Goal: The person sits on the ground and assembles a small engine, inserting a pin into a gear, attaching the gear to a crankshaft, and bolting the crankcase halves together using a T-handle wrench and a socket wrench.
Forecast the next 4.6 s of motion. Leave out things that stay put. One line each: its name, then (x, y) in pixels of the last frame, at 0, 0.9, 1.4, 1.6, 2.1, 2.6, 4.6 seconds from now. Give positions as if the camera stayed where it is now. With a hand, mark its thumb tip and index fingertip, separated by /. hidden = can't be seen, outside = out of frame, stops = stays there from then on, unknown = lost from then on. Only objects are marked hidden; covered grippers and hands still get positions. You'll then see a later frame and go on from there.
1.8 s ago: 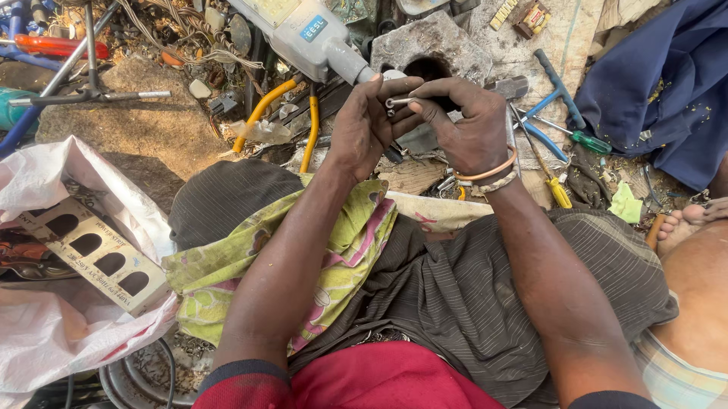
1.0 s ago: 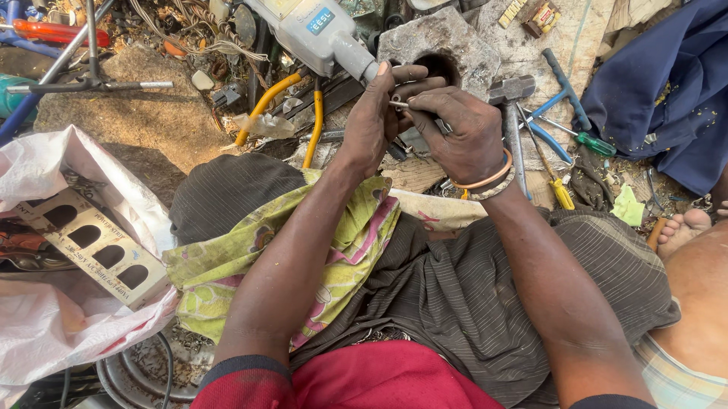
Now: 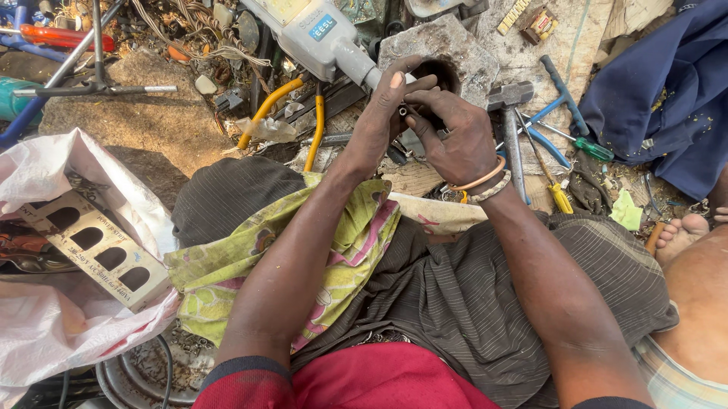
small silver bolt: hidden hidden (401, 103) (403, 105) (423, 95) (427, 93) hidden
left hand: (392, 79)/(417, 58) (419, 114)/(422, 50) (386, 83)/(378, 27) (400, 85)/(401, 41) (411, 90)/(421, 79) (412, 86)/(420, 76) unknown
right hand: (410, 119)/(409, 93) (411, 116)/(419, 105) (412, 112)/(403, 103) (414, 112)/(404, 100) (438, 93)/(435, 92) (459, 85)/(429, 101) (482, 65)/(474, 77)

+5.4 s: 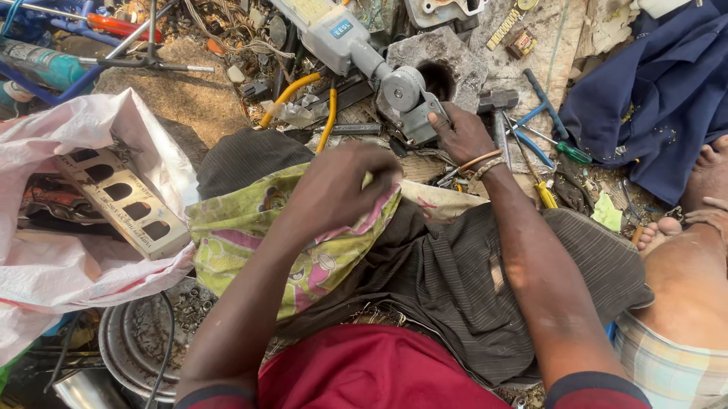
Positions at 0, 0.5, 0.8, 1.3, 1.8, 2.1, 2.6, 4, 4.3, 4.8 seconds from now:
grey LED lamp with swivel bracket: (356, 47) (373, 36) (377, 39) stops
left hand: (393, 190)/(389, 185) (414, 117)/(415, 105) (413, 110)/(414, 101) (417, 101)/(416, 102) (416, 96)/(407, 103) (416, 95)/(408, 104) (419, 94)/(409, 101) (420, 104)/(409, 109) (413, 106)/(405, 109) (412, 107)/(404, 121)
right hand: (428, 116)/(439, 109) (440, 103)/(432, 125) (452, 84)/(448, 98) (436, 84)/(433, 87) (431, 94)/(429, 86) (431, 95)/(429, 86) (431, 95)/(428, 87) (427, 93)/(426, 93) (448, 80)/(442, 74) (444, 97)/(447, 114)

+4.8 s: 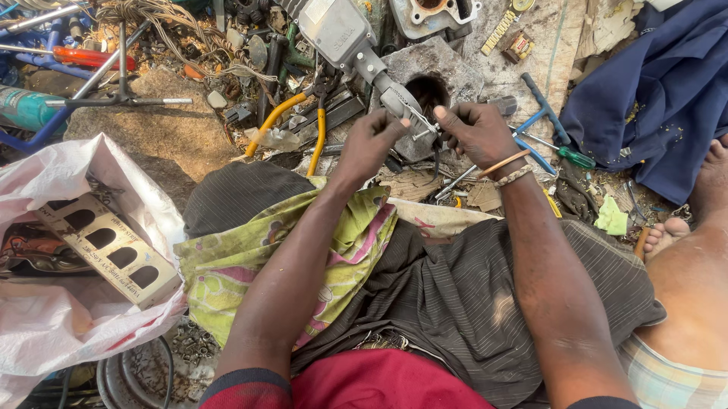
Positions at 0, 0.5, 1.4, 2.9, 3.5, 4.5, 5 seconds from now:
left hand: (405, 125)/(397, 137) (423, 129)/(417, 139) (424, 128)/(419, 145) (425, 133)/(420, 145) (419, 135)/(415, 148) (423, 138)/(419, 148) (421, 141)/(424, 138)
right hand: (438, 113)/(443, 130) (439, 122)/(438, 122) (443, 123)/(440, 119) (436, 129)/(434, 125) (450, 106)/(445, 109) (428, 149)/(428, 124) (434, 146)/(432, 125)

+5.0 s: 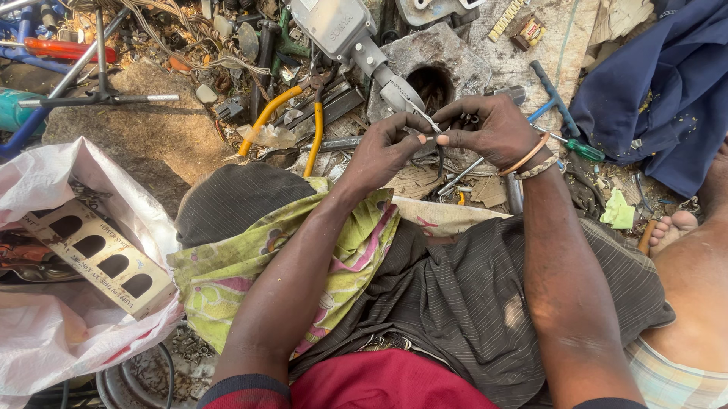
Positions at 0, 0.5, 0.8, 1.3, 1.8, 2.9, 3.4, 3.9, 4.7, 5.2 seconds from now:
small silver bolt: (431, 137) (409, 160) (394, 175) hidden hidden (477, 160) (449, 144) hidden hidden (457, 200)
few small steel nuts: hidden hidden hidden (487, 195) (512, 201) hidden hidden hidden (469, 190) (468, 198)
left hand: (425, 138)/(427, 134) (432, 134)/(434, 143) (409, 134)/(422, 145) (433, 185)/(431, 183) (480, 219)/(482, 202) (473, 166)/(469, 153) (456, 163)/(447, 126) (365, 197)/(363, 187) (420, 213)/(398, 191) (456, 219)/(443, 202)
right hand: (438, 144)/(437, 121) (450, 131)/(444, 121) (472, 138)/(461, 129) (506, 192)/(475, 168) (581, 176)/(507, 177) (490, 166)/(482, 154) (489, 158)/(482, 150) (448, 176)/(435, 171) (483, 212)/(465, 160) (483, 193)/(473, 172)

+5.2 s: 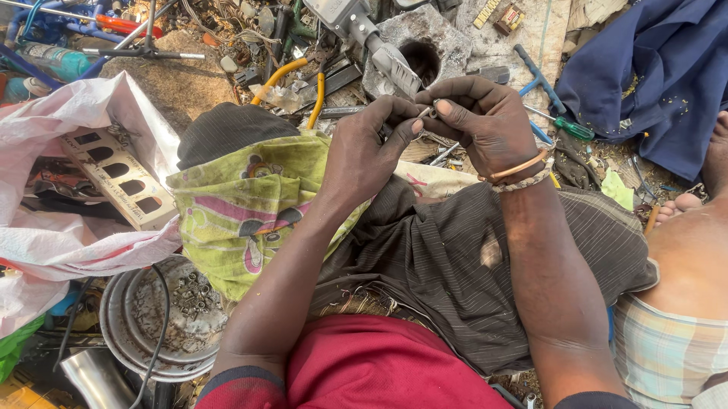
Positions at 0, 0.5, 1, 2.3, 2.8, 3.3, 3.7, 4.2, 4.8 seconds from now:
small silver bolt: (423, 114) (422, 114) (419, 103) (426, 111) (424, 108) (421, 106) (420, 106) (415, 101) (419, 99)
few small steel nuts: (433, 112) (431, 98) hidden hidden hidden hidden hidden hidden hidden
left hand: (421, 129)/(411, 117) (417, 125)/(407, 120) (416, 113)/(407, 100) (414, 114)/(414, 108) (411, 119)/(413, 108) (409, 112)/(409, 111) (404, 111)/(406, 114) (403, 108)/(404, 105) (404, 108)/(403, 104)
right hand: (445, 105)/(437, 88) (434, 103)/(433, 87) (439, 95)/(440, 81) (427, 119)/(424, 104) (427, 113)/(424, 102) (427, 109)/(422, 100) (426, 111)/(422, 100) (434, 103)/(429, 88) (432, 100)/(435, 86)

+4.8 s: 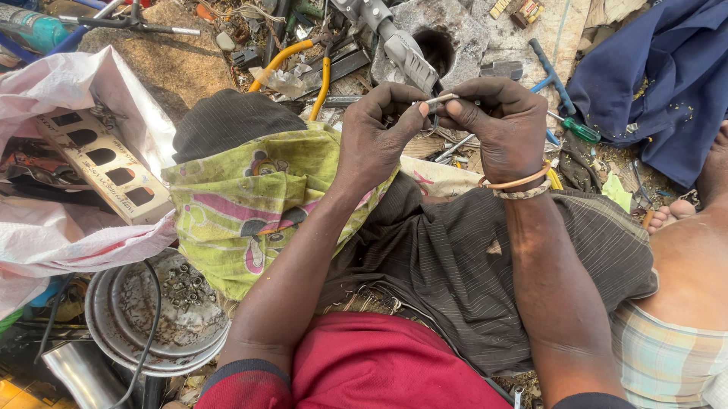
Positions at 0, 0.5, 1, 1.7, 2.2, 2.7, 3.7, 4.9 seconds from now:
left hand: (424, 108)/(422, 103) (424, 109)/(422, 104) (426, 110)/(427, 105) (424, 112)/(429, 111) (431, 110)/(436, 110) (441, 98)/(443, 99) (97, 4)/(119, 15) (420, 77)/(418, 42)
right hand: (455, 102)/(459, 87) (455, 104)/(460, 88) (450, 106)/(454, 90) (444, 112)/(449, 97) (446, 111)/(455, 98) (459, 96)/(466, 91) (458, 94)/(458, 109) (462, 97)/(463, 77)

